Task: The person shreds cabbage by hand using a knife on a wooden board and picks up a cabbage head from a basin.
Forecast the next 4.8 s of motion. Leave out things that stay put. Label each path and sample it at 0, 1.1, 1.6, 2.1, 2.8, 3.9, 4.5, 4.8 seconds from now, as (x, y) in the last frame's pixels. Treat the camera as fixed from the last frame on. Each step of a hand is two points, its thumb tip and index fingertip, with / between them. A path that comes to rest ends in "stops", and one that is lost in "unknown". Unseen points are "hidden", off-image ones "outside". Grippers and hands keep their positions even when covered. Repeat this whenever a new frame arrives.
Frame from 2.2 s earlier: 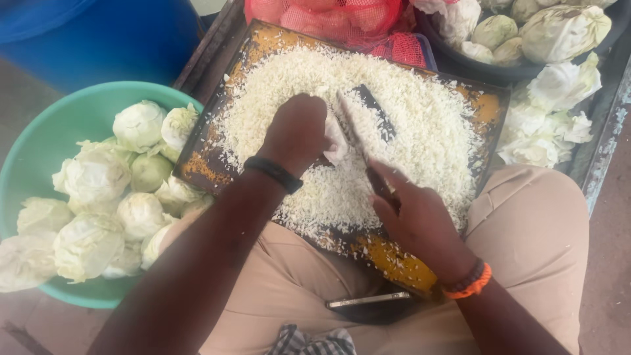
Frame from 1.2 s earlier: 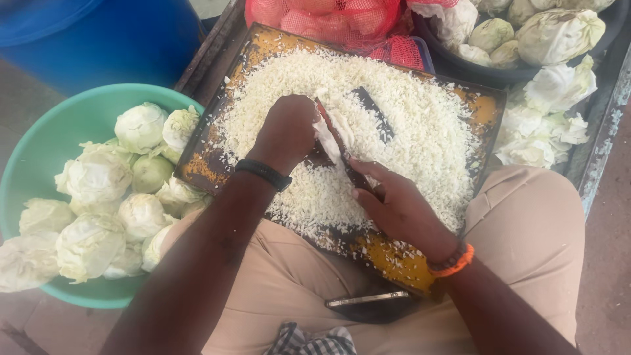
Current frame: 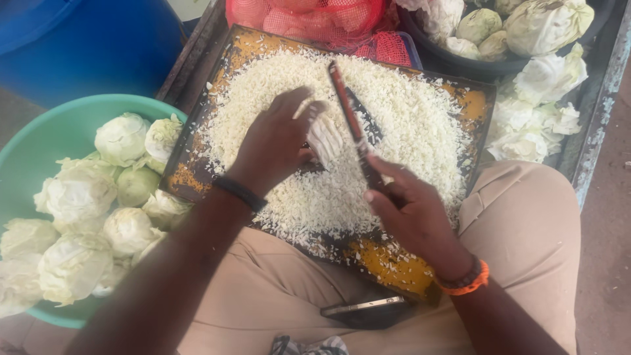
long kitchen knife with dark handle: (362, 145) (412, 145) (399, 152) (365, 162) (373, 158) (356, 158) (351, 154) (363, 157)
white cabbage wedge: (323, 139) (311, 141) (348, 135) (343, 136) (345, 132) (340, 128) stops
left hand: (313, 150)/(323, 111) (316, 75)/(310, 67) (342, 143)/(335, 126) (334, 108)/(335, 110) (332, 108)/(332, 110) (331, 115)/(325, 108) (335, 126)/(327, 113) (322, 113)/(322, 116)
right hand: (370, 197)/(371, 157) (410, 179)/(419, 149) (397, 199)/(402, 159) (372, 189)/(367, 157) (377, 198)/(373, 166) (365, 194)/(360, 160) (365, 193)/(361, 164) (374, 202)/(371, 166)

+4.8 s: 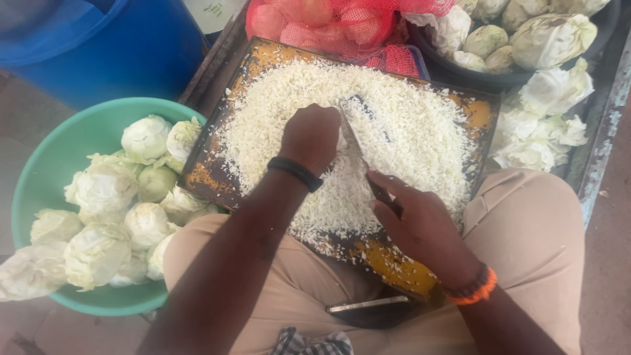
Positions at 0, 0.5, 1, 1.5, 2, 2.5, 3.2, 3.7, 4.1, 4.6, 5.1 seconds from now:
long kitchen knife with dark handle: (365, 166) (360, 166) (360, 169) (356, 169) (351, 172) (346, 168) (348, 175) (350, 176) (350, 173) (345, 173) (343, 171)
white cabbage wedge: (341, 142) (337, 148) (338, 149) (335, 146) (334, 149) (332, 145) (332, 153) (330, 152) (328, 148) stops
left hand: (328, 125)/(328, 128) (326, 129)/(328, 129) (327, 136)/(326, 130) (327, 143)/(326, 131) (325, 143)/(323, 134) (330, 145)/(324, 131) (327, 134)/(324, 136) (320, 135)/(322, 134) (313, 139)/(316, 135) stops
right hand: (375, 207)/(372, 174) (370, 209)/(365, 177) (369, 210)/(362, 178) (365, 207)/(360, 175) (363, 209)/(357, 178) (358, 202)/(352, 172) (357, 206)/(352, 174) (358, 207)/(354, 179) stops

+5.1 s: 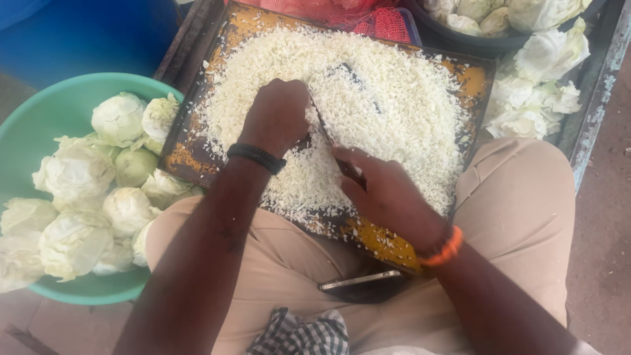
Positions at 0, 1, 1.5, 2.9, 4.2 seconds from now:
long kitchen knife with dark handle: (329, 142) (329, 146) (332, 145) (330, 143) (321, 153)
left hand: (301, 109)/(301, 105) (298, 105)/(300, 106) (302, 112)/(300, 114) (298, 114)/(301, 116) (291, 126)/(291, 132)
right hand: (344, 183)/(339, 152) (336, 182)/(331, 150) (340, 181)/(333, 148) (343, 187)/(336, 154) (337, 189)/(328, 159)

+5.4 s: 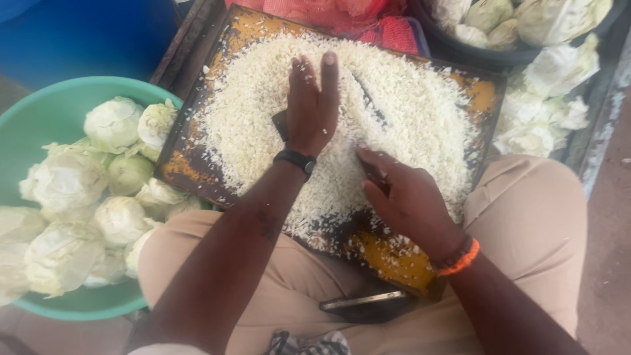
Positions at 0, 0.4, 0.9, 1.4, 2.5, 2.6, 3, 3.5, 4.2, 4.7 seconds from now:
long kitchen knife with dark handle: (360, 147) (343, 165) (353, 155) (382, 143) (348, 143) (347, 154) (337, 144) (417, 135) (399, 136) (352, 147)
pile of shredded cabbage: (343, 130) (343, 130) (335, 135) (329, 134) (331, 134) (331, 134) (331, 134) (333, 142) (333, 135) (329, 134)
left hand: (337, 62)/(304, 57) (317, 58)/(297, 58) (305, 53)/(301, 42) (298, 67)/(301, 90) (316, 61)/(296, 60) (310, 60)/(292, 61) (301, 56)/(279, 53) (338, 29)/(330, 35) (381, 147)/(369, 139) (321, 66)/(289, 64)
right hand: (368, 189)/(365, 151) (349, 193)/(344, 155) (371, 202)/(365, 162) (402, 193)/(385, 189) (374, 192)/(365, 195) (361, 194)/(352, 199) (359, 198)/(350, 202) (421, 192)/(412, 192) (409, 180)/(399, 178) (369, 186)/(361, 191)

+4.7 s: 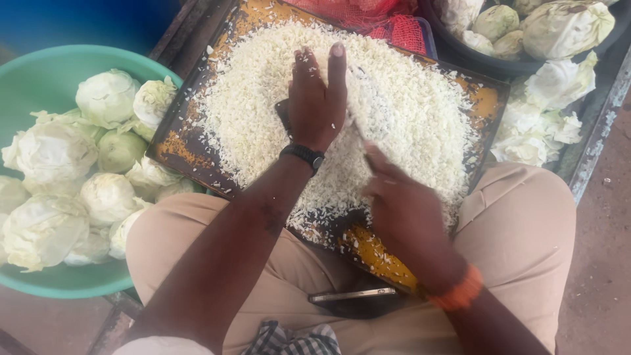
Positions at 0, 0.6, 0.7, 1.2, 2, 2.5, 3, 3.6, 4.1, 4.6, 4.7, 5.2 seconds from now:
long kitchen knife with dark handle: (363, 140) (337, 137) (338, 139) (406, 143) (351, 133) (336, 145) (413, 137) (378, 136) (343, 151) (329, 155) (326, 144) (439, 129)
pile of shredded cabbage: (345, 125) (345, 125) (345, 125) (337, 133) (334, 128) (334, 128) (334, 134) (335, 124) (334, 131) stops
left hand: (339, 55)/(303, 50) (315, 39)/(290, 44) (310, 40)/(284, 45) (330, 49)/(323, 49) (328, 50)/(306, 48) (308, 51)/(283, 41) (319, 38)/(315, 37) (330, 45)/(313, 44) (318, 42)/(303, 48) (300, 48)/(279, 37) (303, 49)/(285, 37) (386, 212)/(403, 151)
right hand: (377, 181)/(368, 185) (361, 194)/(350, 195) (353, 196)/(344, 202) (407, 191)/(398, 195) (372, 181)/(364, 187) (356, 198)/(348, 200) (401, 193)/(391, 195) (385, 180)/(373, 187) (358, 191)/(352, 200) (344, 196)/(340, 203) (343, 193)/(337, 199) (436, 179)/(430, 177)

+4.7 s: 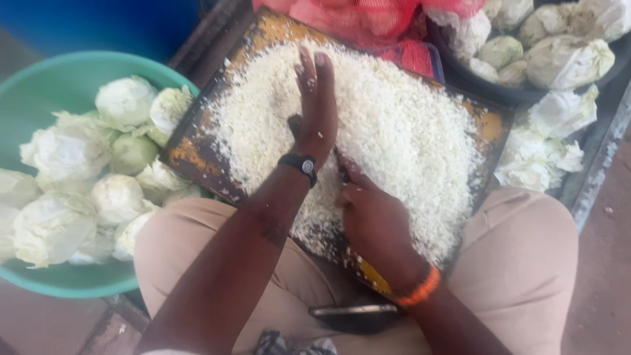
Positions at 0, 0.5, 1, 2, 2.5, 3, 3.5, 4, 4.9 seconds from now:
long kitchen knife with dark handle: (337, 153) (447, 144) (382, 145) (341, 146) (438, 146) (412, 150) (348, 143) (452, 161) (366, 225)
left hand: (321, 62)/(301, 50) (393, 222)/(413, 163) (346, 72)/(319, 62) (312, 58)/(294, 50) (379, 140)/(368, 107) (308, 57)/(278, 36) (275, 75)/(249, 31) (321, 121)/(293, 61) (191, 46)/(228, 25)
right hand: (352, 202)/(346, 207) (443, 191)/(437, 190) (388, 192)/(379, 193) (359, 197)/(351, 200) (434, 195)/(430, 194) (416, 206)/(410, 202) (351, 198)/(343, 201) (438, 226)/(425, 222) (385, 274)/(393, 235)

